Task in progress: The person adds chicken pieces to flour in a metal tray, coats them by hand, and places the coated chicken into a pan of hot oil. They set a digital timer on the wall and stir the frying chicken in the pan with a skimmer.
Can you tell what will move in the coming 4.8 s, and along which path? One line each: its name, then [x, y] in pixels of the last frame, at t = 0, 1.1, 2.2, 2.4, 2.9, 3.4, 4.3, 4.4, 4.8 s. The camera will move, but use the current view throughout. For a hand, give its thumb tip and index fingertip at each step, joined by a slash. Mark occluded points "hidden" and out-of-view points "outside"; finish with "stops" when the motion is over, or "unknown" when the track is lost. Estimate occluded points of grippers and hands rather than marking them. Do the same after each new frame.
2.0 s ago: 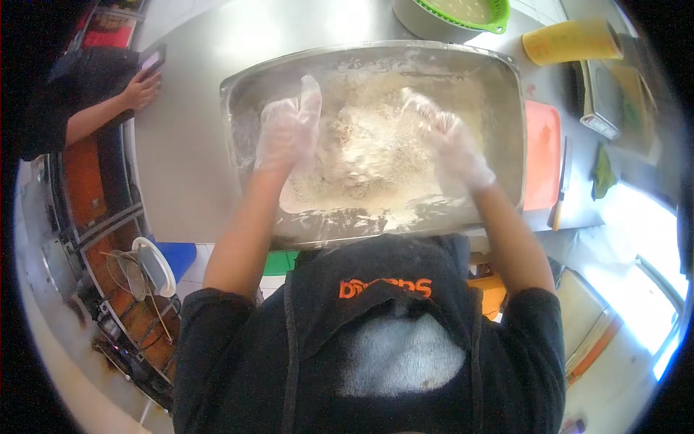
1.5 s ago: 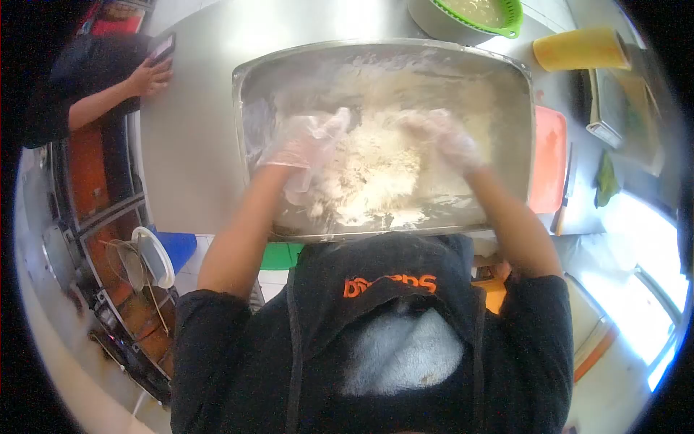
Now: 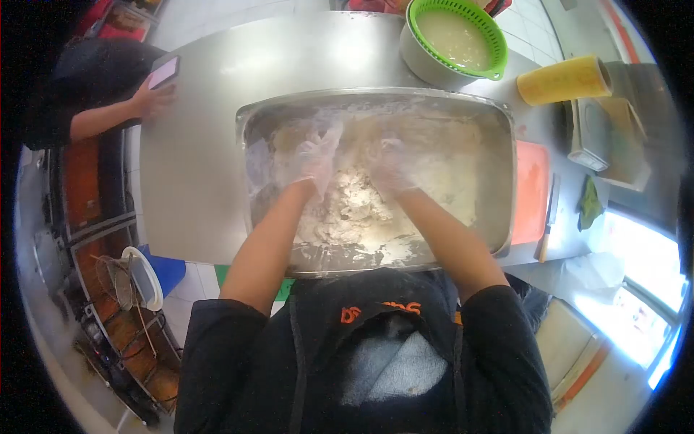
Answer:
flour-coated chicken pieces: [352, 197] [398, 181] [384, 191] [390, 202] [394, 223] [394, 208] [376, 212] [370, 199] [377, 216]
left hand: [331, 148]/[328, 130] [376, 204]/[375, 199] [378, 149]/[358, 161] [363, 153]/[372, 168] [388, 238]/[382, 229] [365, 220]/[360, 215] [336, 234]/[321, 236] [335, 239]/[322, 240] [354, 235]/[349, 232]
right hand: [372, 157]/[374, 160] [420, 201]/[411, 182] [421, 149]/[420, 145] [420, 173]/[409, 167] [418, 226]/[407, 215] [438, 215]/[432, 187] [409, 161]/[399, 149] [412, 150]/[405, 140] [421, 203]/[415, 195]

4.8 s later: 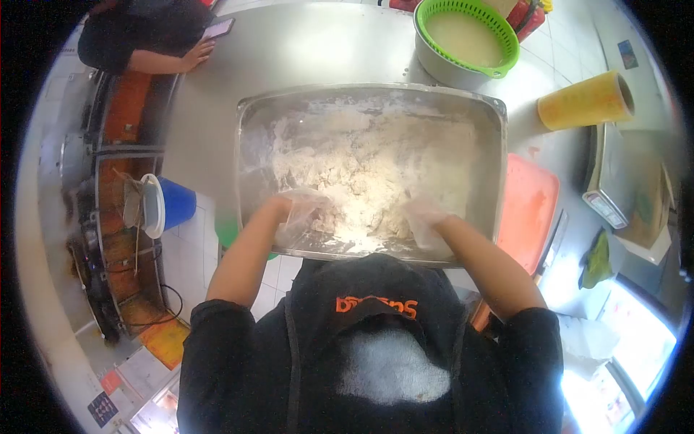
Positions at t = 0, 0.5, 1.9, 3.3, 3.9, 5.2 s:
flour-coated chicken pieces: [361, 201] [378, 185] [348, 187] [348, 187] [348, 187] [361, 178]
left hand: [328, 208]/[328, 207] [363, 181]/[367, 179] [366, 206]/[346, 202] [322, 135]/[295, 115] [296, 124]/[312, 107] [340, 174]/[341, 175]
right hand: [405, 198]/[404, 191] [386, 206]/[382, 198] [367, 159]/[371, 125] [331, 216]/[326, 192] [338, 220]/[342, 222] [390, 189]/[407, 186]

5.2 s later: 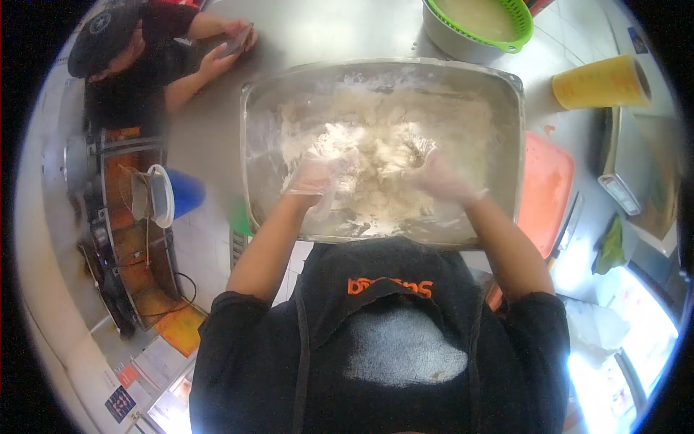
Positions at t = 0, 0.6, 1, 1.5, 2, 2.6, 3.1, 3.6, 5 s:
flour-coated chicken pieces: [374, 157] [347, 167] [335, 171] [335, 171] [333, 171] [377, 173] [400, 158] [391, 167] [390, 168]
left hand: [352, 153]/[353, 154] [304, 129]/[312, 140] [255, 122]/[295, 105] [240, 135]/[273, 103] [301, 142]/[293, 138] [348, 205]/[352, 190] [408, 177]/[412, 157] [373, 170]/[367, 158] [401, 205]/[411, 186]
right hand: [405, 168]/[422, 164] [380, 143]/[375, 140] [321, 176]/[322, 159] [302, 215]/[306, 208] [342, 128]/[347, 127] [410, 174]/[408, 157] [402, 189]/[407, 157] [448, 173]/[443, 150] [410, 194]/[416, 173]

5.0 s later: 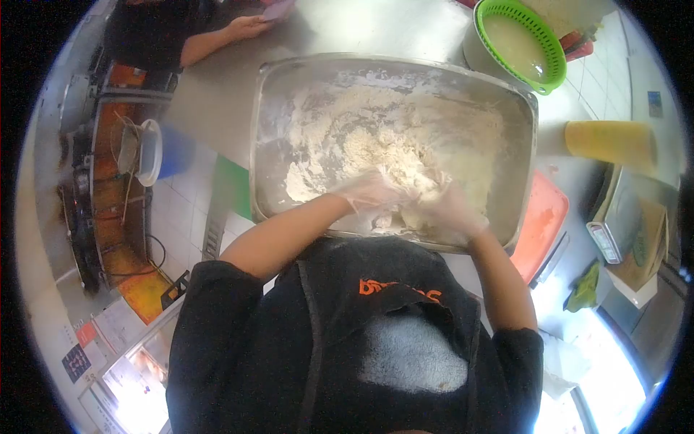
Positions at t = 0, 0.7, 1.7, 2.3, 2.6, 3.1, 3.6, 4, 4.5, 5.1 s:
flour-coated chicken pieces: [396, 171] [396, 179] [385, 168] [371, 166] [375, 162] [343, 160] [360, 160] [385, 174] [371, 165] [371, 162]
left hand: [398, 210]/[411, 194] [356, 160]/[333, 149] [320, 114]/[312, 106] [331, 172]/[315, 164] [314, 108]/[290, 85] [314, 126]/[314, 119] [328, 144]/[335, 137] [369, 175]/[386, 156] [350, 163]/[352, 162] [334, 141]/[332, 137]
right hand: [413, 202]/[421, 182] [453, 194]/[460, 186] [426, 115]/[421, 95] [401, 117]/[402, 110] [354, 150]/[354, 144] [345, 120]/[354, 101] [410, 185]/[418, 171] [442, 165]/[458, 146] [430, 161]/[434, 157] [423, 149]/[438, 123]

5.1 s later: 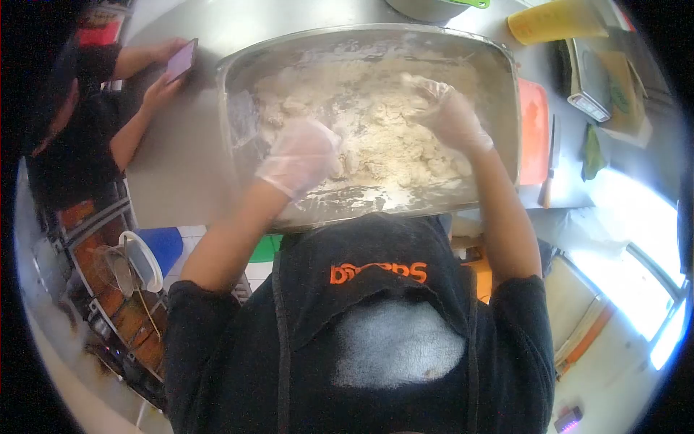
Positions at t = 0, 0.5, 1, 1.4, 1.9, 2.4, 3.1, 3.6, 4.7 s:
flour-coated chicken pieces: [380, 146] [369, 146] [367, 138] [371, 139] [363, 137] [375, 138] [361, 130] [299, 105] [299, 105]
left hand: [327, 146]/[322, 142] [321, 169]/[321, 170] [285, 100]/[277, 89] [326, 151]/[325, 151] [281, 116]/[284, 113] [339, 163]/[339, 163] [365, 154]/[375, 148] [427, 181]/[433, 172] [379, 161]/[377, 157]
right hand: [415, 110]/[413, 79] [396, 115]/[397, 116] [411, 113]/[405, 98] [411, 106]/[407, 91] [409, 113]/[410, 101] [401, 84]/[398, 76] [457, 153]/[455, 140] [447, 112]/[445, 92] [416, 138]/[431, 132]

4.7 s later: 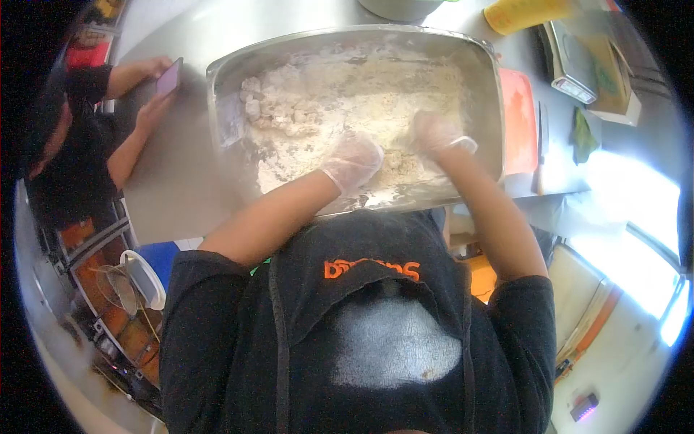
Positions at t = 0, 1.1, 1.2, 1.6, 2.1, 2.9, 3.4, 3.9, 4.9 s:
flour-coated chicken pieces: [282, 109] [285, 112] [288, 110] [275, 98] [277, 105] [272, 103] stops
left hand: [365, 161]/[364, 157] [267, 106]/[260, 81] [275, 106]/[271, 76] [323, 123]/[315, 116] [280, 130]/[260, 137] [283, 140]/[263, 146] [287, 140]/[268, 136] [256, 112]/[250, 114] [277, 119]/[265, 127]
right hand: [398, 135]/[414, 128] [413, 93]/[408, 80] [435, 95]/[431, 85] [448, 129]/[447, 128] [432, 154]/[440, 150] [407, 139]/[408, 141] [449, 161]/[451, 159] [376, 159]/[364, 141] [423, 166]/[428, 165]

